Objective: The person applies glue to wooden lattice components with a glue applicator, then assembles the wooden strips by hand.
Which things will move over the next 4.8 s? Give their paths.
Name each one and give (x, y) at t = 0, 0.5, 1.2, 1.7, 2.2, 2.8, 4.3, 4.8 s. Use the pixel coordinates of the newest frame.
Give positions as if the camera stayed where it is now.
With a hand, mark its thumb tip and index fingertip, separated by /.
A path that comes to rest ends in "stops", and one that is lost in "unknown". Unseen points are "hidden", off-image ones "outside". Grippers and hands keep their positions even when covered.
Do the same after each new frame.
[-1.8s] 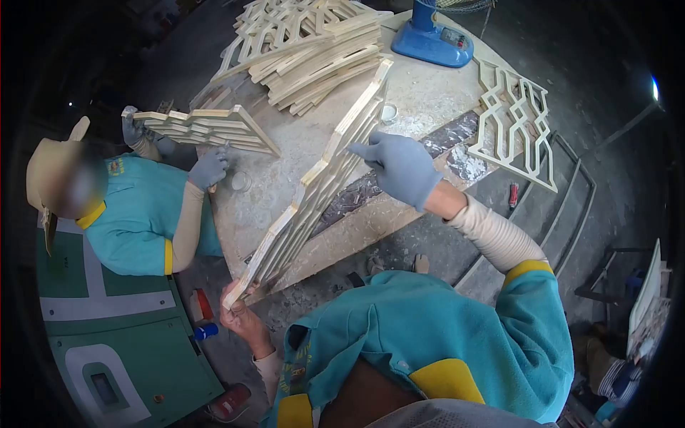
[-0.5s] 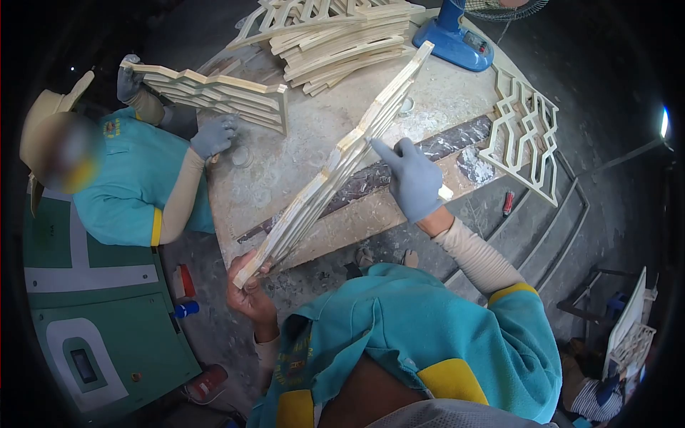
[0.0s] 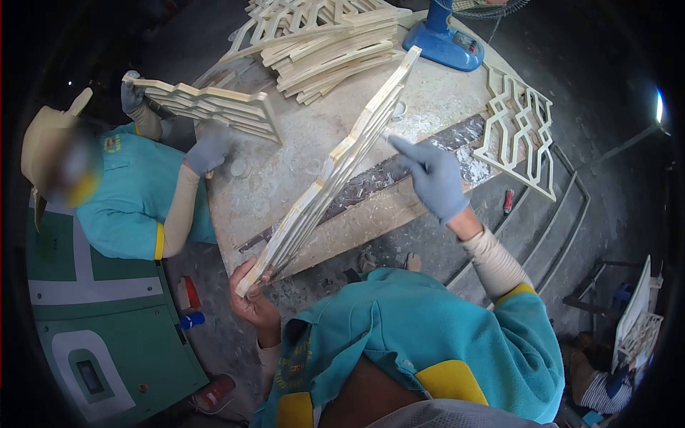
wooden lattice panel: (330, 184) (339, 177) (331, 173) (333, 172) (337, 173) (342, 173) (336, 164) (333, 157)
thin glue applicator stick: (387, 139) (408, 97) (358, 106) (396, 110) hidden hidden (423, 104) (430, 90)
left hand: (250, 288)/(250, 260) (252, 295)/(253, 265) (239, 282)/(243, 256) (235, 282)/(238, 254) (242, 287)/(243, 258) (248, 292)/(247, 261) (233, 276)/(238, 251) (230, 273)/(235, 249)
right hand: (405, 161)/(393, 140) (420, 121)/(406, 106) (367, 124)/(364, 107) (417, 132)/(401, 110) (413, 133)/(401, 117) (422, 128)/(403, 109) (438, 109)/(428, 103) (401, 100)/(400, 97)

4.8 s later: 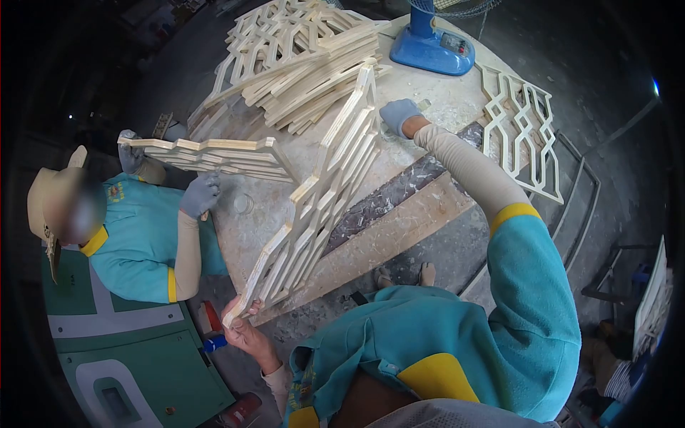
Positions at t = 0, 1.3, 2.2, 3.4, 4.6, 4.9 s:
wooden lattice panel: (321, 201) (320, 213) (323, 217) (325, 220) (328, 221) (330, 228)
thin glue applicator stick: (420, 106) (432, 115) (445, 173) hidden (422, 191) (388, 169)
left hand: (234, 323)/(239, 297) (235, 324)/(243, 301) (244, 331)/(247, 305) (250, 336)/(251, 308) (259, 340)/(258, 311) (270, 345)/(267, 317)
right hand: (391, 121)/(390, 118) (395, 137)/(364, 146) (388, 164)/(367, 158) (403, 146)/(385, 138) (391, 180)/(371, 160) (408, 188)/(391, 168)

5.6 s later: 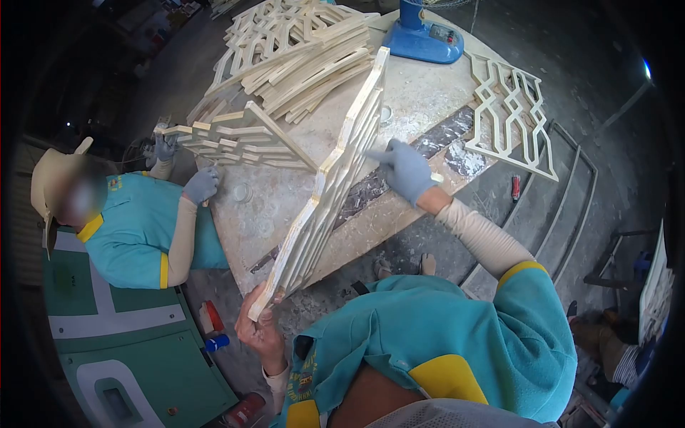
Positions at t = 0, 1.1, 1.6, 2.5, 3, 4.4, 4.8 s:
wooden lattice panel: (332, 190) (325, 186) (321, 178) (325, 182) stops
thin glue applicator stick: (431, 175) hidden (356, 155) (408, 155) (435, 156) hidden hidden
left hand: (266, 308)/(261, 285) (251, 298)/(249, 277) (242, 291)/(243, 270) (248, 299)/(249, 275) (253, 303)/(250, 278) stops
right hand: (389, 166)/(367, 151) (379, 169)/(363, 157) (364, 171)/(362, 151) (388, 144)/(379, 120) (400, 141)/(383, 122) (396, 147)/(376, 128) (379, 161)/(359, 147)

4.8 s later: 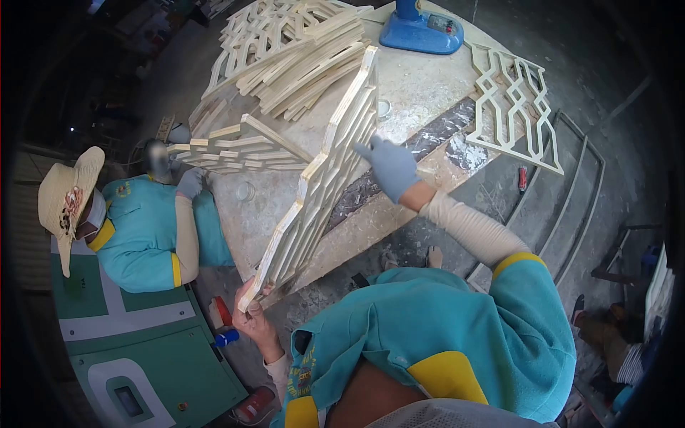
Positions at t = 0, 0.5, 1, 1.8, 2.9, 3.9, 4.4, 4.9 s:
wooden lattice panel: (323, 184) (322, 185) (317, 188) (319, 188) (330, 162) (346, 144) (365, 136) (378, 134)
thin glue applicator stick: hidden (419, 183) (419, 176) hidden (395, 130) (459, 166) (470, 162) (451, 156)
left hand: (252, 303)/(251, 277) (252, 302)/(250, 277) (253, 301)/(252, 278) (250, 297)/(250, 275) (192, 229)/(218, 224) (207, 234)/(229, 219) (227, 246)/(239, 227) (240, 246)/(248, 225)
right hand: (375, 159)/(354, 146) (371, 172)/(351, 163) (371, 169)/(354, 155) (373, 164)/(359, 154) (400, 143)/(397, 133) (431, 147)/(416, 128) (433, 143)/(417, 129) (435, 134)/(422, 123)

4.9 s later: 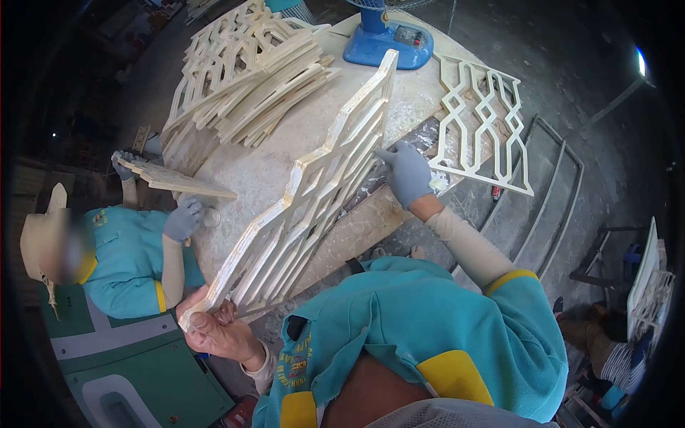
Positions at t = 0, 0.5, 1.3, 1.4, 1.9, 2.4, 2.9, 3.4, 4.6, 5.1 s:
wooden lattice panel: (312, 195) (312, 197) (311, 200) (315, 201) (317, 202) (316, 205) (318, 201) (321, 200) (335, 204) (328, 209)
thin glue applicator stick: (406, 190) (387, 183) hidden hidden hidden hidden (369, 175) (388, 171) (379, 162) (402, 194)
left hand: (191, 317)/(199, 290) (186, 316)/(199, 290) (189, 317)/(200, 288) (189, 318)/(200, 288) (186, 310)/(200, 280) (182, 298)/(199, 272) (183, 289)/(192, 257) (191, 282)/(193, 252) (209, 291)/(210, 261) (206, 295)/(208, 266)
right hand: (389, 167)/(376, 156) (377, 171)/(373, 174) (391, 176)/(373, 165) (397, 166)/(380, 154) (385, 171)/(376, 166) (380, 174)/(377, 166) (382, 178)/(378, 172) (394, 176)/(389, 171) (390, 174)/(382, 164) (384, 174)/(380, 180)

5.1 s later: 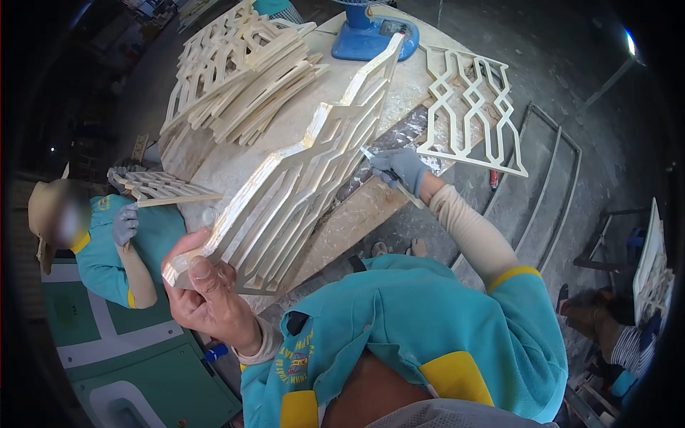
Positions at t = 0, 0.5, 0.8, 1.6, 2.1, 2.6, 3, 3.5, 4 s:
wooden lattice panel: (305, 177) (303, 175) (301, 174) (285, 173) stops
thin glue applicator stick: (392, 179) (423, 184) (422, 185) (418, 189) (412, 189) (421, 189) (417, 189) (413, 189) (377, 182)
left hand: (190, 257)/(195, 236) (184, 252)/(190, 229) (180, 240)/(189, 216) (166, 238)/(179, 221) (173, 240)/(182, 224) (166, 242)/(178, 224) (170, 241)/(181, 226) (166, 238)/(178, 219) (170, 243)/(181, 228)
right hand: (372, 159)/(369, 166) (380, 173)/(361, 159) (382, 160)/(364, 150) (381, 178)/(361, 166) (376, 186)/(356, 175) (383, 181)/(367, 169) (381, 178)/(366, 166) (377, 182)/(358, 167) (370, 176)/(367, 179)

